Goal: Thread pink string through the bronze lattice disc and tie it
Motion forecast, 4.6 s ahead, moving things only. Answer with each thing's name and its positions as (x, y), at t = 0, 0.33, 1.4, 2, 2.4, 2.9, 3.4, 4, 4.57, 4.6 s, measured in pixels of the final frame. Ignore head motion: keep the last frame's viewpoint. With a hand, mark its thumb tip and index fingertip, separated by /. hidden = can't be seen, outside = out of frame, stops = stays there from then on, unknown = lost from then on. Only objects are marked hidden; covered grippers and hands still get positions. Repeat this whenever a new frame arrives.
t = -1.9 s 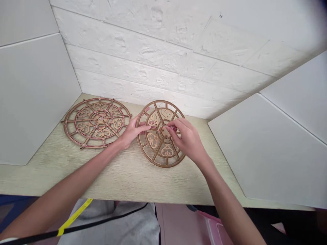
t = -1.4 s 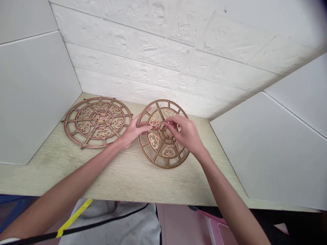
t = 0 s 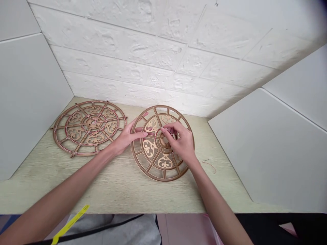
bronze lattice disc: (164, 141) (165, 141) (167, 151) (163, 153) (162, 152) (161, 151) (160, 154) stops
thin pink string: (160, 129) (163, 129) (159, 135) (155, 138) (153, 138) (152, 140) (152, 139) (152, 142) stops
left hand: (152, 134)/(147, 114) (152, 135)/(147, 115) (150, 129)/(137, 136) (153, 134)/(142, 131) (154, 135)/(146, 129) (150, 135)/(140, 123) (147, 140)/(153, 135) (152, 143)/(150, 139) (153, 143)/(151, 142) (153, 143)/(151, 142)
right hand: (163, 129)/(163, 131) (166, 129)/(165, 131) (160, 135)/(159, 138) (158, 139)/(155, 140) (156, 140)/(155, 141) (156, 140)/(155, 143) (155, 140)/(153, 140) stops

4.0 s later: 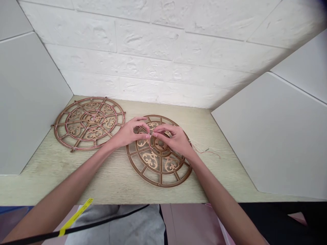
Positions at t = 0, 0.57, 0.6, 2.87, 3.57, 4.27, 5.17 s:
bronze lattice disc: (160, 147) (160, 147) (160, 147) (155, 141) (158, 133) (162, 132) (163, 133)
thin pink string: (151, 135) (152, 137) (152, 137) hidden (151, 128) (155, 128) (157, 125)
left hand: (151, 137)/(150, 133) (152, 137)/(151, 136) (152, 137)/(151, 136) (146, 134)/(135, 116) (148, 126)/(142, 112) (153, 126)/(145, 111) (152, 127)/(148, 112)

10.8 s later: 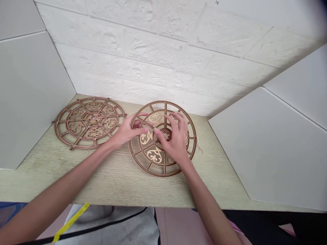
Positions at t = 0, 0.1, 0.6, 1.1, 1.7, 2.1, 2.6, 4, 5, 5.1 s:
bronze lattice disc: (163, 137) (162, 137) (162, 139) (162, 139) (163, 138) (164, 137) (158, 133) (156, 133) (158, 138) (159, 139)
left hand: (151, 130)/(148, 115) (150, 129)/(147, 115) (151, 130)/(148, 115) (151, 131)/(148, 114) (152, 131)/(149, 115) (153, 131)/(149, 114) (146, 126)/(142, 112) (146, 126)/(142, 113) (148, 129)/(146, 116) (149, 129)/(146, 117)
right hand: (157, 130)/(163, 117) (160, 129)/(166, 116) (152, 138)/(157, 117) (154, 135)/(156, 117) (156, 130)/(157, 115) (157, 129)/(161, 114) (157, 135)/(153, 133) (153, 136)/(149, 131) (157, 131)/(156, 132) (157, 132)/(155, 132)

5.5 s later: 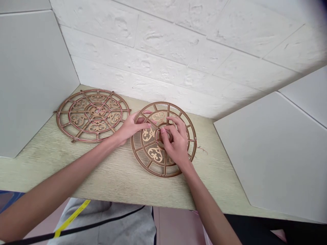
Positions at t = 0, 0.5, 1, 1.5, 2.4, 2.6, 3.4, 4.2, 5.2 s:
bronze lattice disc: (165, 137) (164, 137) (164, 137) (165, 137) (167, 138) (167, 134) (160, 133) stops
thin pink string: (161, 128) (162, 129) (162, 129) (158, 130) (162, 131) (160, 129) (153, 123) (153, 122) (153, 120)
left hand: (155, 126)/(153, 113) (156, 125)/(152, 112) (156, 125)/(153, 112) (157, 126)/(154, 112) (157, 127)/(155, 113) (155, 122)/(150, 110) (153, 124)/(149, 124) stops
right hand: (163, 130)/(162, 131) (164, 131)/(162, 134) (164, 131)/(163, 133) (162, 132)/(159, 128) (167, 132)/(166, 126) (186, 121)/(195, 112) (191, 117)/(192, 119) (192, 117)/(196, 124) (193, 117)/(197, 123)

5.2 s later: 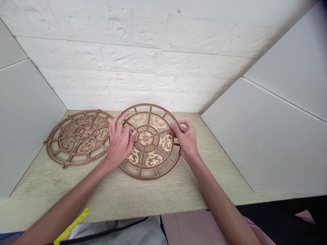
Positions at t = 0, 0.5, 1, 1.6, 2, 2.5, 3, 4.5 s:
bronze lattice disc: (146, 140) (147, 139) (145, 145) stops
thin pink string: (136, 131) (139, 131) (138, 139) (138, 141) (137, 138) stops
left hand: (134, 132)/(134, 133) (141, 135)/(137, 129) (143, 145)/(135, 135) (140, 147)/(136, 134) (137, 141)/(133, 137) (132, 136)/(137, 134) (137, 140)/(134, 135) (134, 138)/(137, 138)
right hand: (170, 121)/(178, 124) (170, 121)/(179, 125) (165, 124)/(174, 127) stops

